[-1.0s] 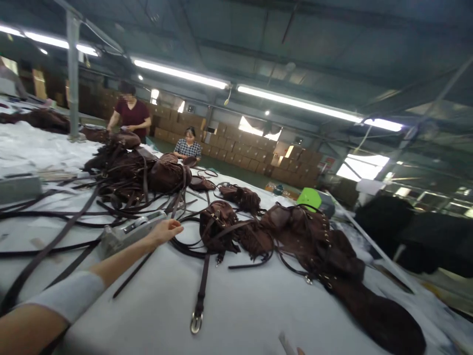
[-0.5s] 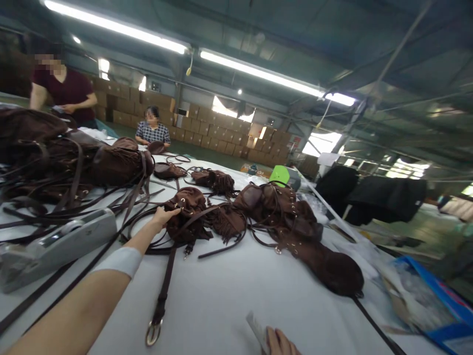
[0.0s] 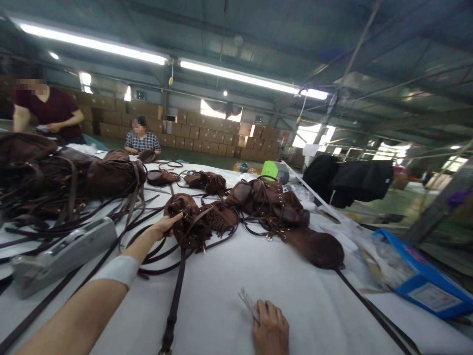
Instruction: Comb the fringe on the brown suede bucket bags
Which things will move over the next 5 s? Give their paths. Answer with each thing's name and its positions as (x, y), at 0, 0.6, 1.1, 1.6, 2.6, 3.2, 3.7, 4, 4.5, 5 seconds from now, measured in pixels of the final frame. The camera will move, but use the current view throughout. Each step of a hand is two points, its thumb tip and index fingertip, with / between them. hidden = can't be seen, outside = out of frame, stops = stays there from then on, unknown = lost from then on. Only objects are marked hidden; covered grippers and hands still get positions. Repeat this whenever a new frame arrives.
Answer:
brown suede fringed bucket bag: (188, 221) (142, 272) outside (141, 354) (154, 341) outside outside outside outside outside
small pale comb: (250, 306) (252, 328) outside outside outside outside outside outside outside (203, 337)
left hand: (186, 211)/(180, 221) (136, 187)/(130, 197) (178, 310)/(173, 332) (109, 313)/(112, 322) outside/(136, 347) outside outside outside outside outside
right hand: (262, 316)/(255, 303) (249, 325)/(243, 322) outside/(241, 323) outside outside outside outside outside outside (210, 340)/(187, 317)

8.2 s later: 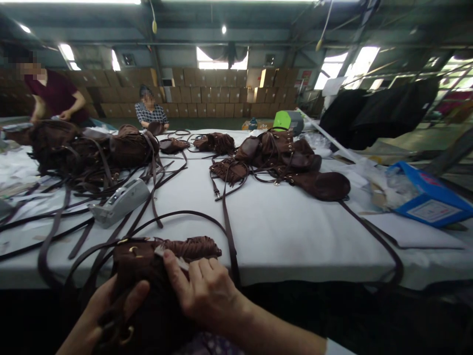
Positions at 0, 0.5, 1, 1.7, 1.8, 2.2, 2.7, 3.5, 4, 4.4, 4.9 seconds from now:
brown suede fringed bucket bag: hidden hidden (209, 245) (206, 250) (205, 249) (198, 257) (203, 260) (203, 232) (208, 240) (209, 240) (198, 224)
small pale comb: (174, 258) (222, 209) (236, 209) (220, 212) (219, 211) (251, 215) (224, 229) (231, 248) (226, 269) (237, 259) (263, 236)
right hand: (190, 266)/(175, 245) (232, 219)/(219, 201) (244, 213)/(236, 202) (231, 214)/(224, 206) (232, 211)/(225, 203) (253, 214)/(247, 212) (235, 239)/(223, 231) (232, 247)/(225, 248) (219, 266)/(221, 270) unknown

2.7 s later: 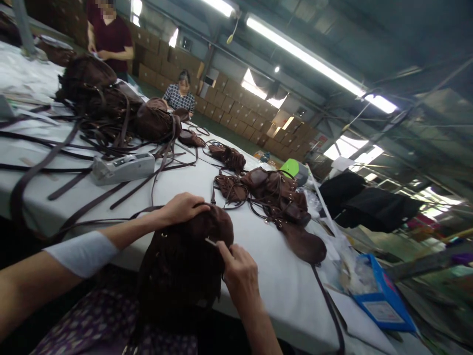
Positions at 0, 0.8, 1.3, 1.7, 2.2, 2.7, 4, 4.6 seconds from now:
brown suede fringed bucket bag: (185, 264) (191, 235) (189, 244) (189, 244) (197, 230) (200, 226) (208, 192) (182, 245)
small pale comb: (217, 245) (207, 262) (196, 281) (215, 278) (254, 271) (233, 268) hidden (263, 256)
left hand: (208, 206)/(200, 209) (214, 200)/(212, 200) (210, 238)/(214, 211) (210, 224)/(205, 210) (231, 208)/(229, 205) (244, 204)/(243, 200) (233, 159)/(227, 160) (238, 194)/(236, 191)
right hand: (222, 259)/(215, 247) (209, 262)/(202, 260) (191, 276)/(192, 280) unknown

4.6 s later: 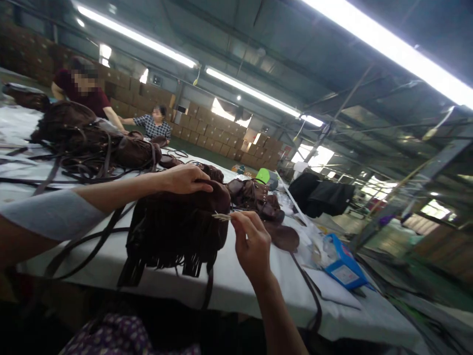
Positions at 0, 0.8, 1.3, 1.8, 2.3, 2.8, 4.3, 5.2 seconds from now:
brown suede fringed bucket bag: (180, 229) (186, 236) (190, 231) (196, 197) (191, 240) (198, 213) (183, 220) (181, 225)
small pale comb: (228, 217) (209, 227) (186, 272) (189, 332) (205, 229) (193, 300) (201, 263) (189, 287)
left hand: (211, 189)/(211, 189) (223, 196)/(213, 200) (217, 186)/(211, 195) (208, 168)/(202, 175) (224, 198)/(212, 204) (217, 171)/(206, 181) (210, 183)/(198, 192) (204, 189)/(191, 197)
right hand: (233, 222)/(225, 218) (210, 227)/(201, 221) (196, 281)/(178, 271) (192, 312)/(186, 313) (199, 232)/(190, 223) (189, 301)/(182, 302) (187, 275)/(183, 276) (198, 285)/(191, 289)

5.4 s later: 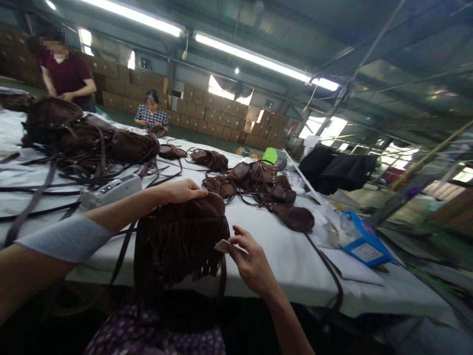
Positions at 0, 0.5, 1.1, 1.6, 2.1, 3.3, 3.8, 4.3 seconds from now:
brown suede fringed bucket bag: (180, 240) (189, 253) (184, 225) (193, 217) (205, 199) (204, 242) (202, 256) (207, 248)
small pale comb: (231, 249) (214, 242) (234, 250) (218, 239) (203, 314) (233, 271) (224, 269) (234, 264)
left hand: (210, 193)/(199, 204) (209, 210)/(201, 214) (200, 207)/(197, 201) (214, 192)/(213, 189) (216, 171)/(216, 166) (222, 211)/(220, 206) (180, 211)/(179, 210) (190, 243)/(191, 247)
right hand: (229, 245)/(224, 245) (216, 239)/(213, 239) (235, 247)/(233, 246) (212, 240)/(204, 236) (199, 304)/(197, 306) (231, 258)/(228, 254) (223, 251)/(221, 249) (235, 259)/(232, 256)

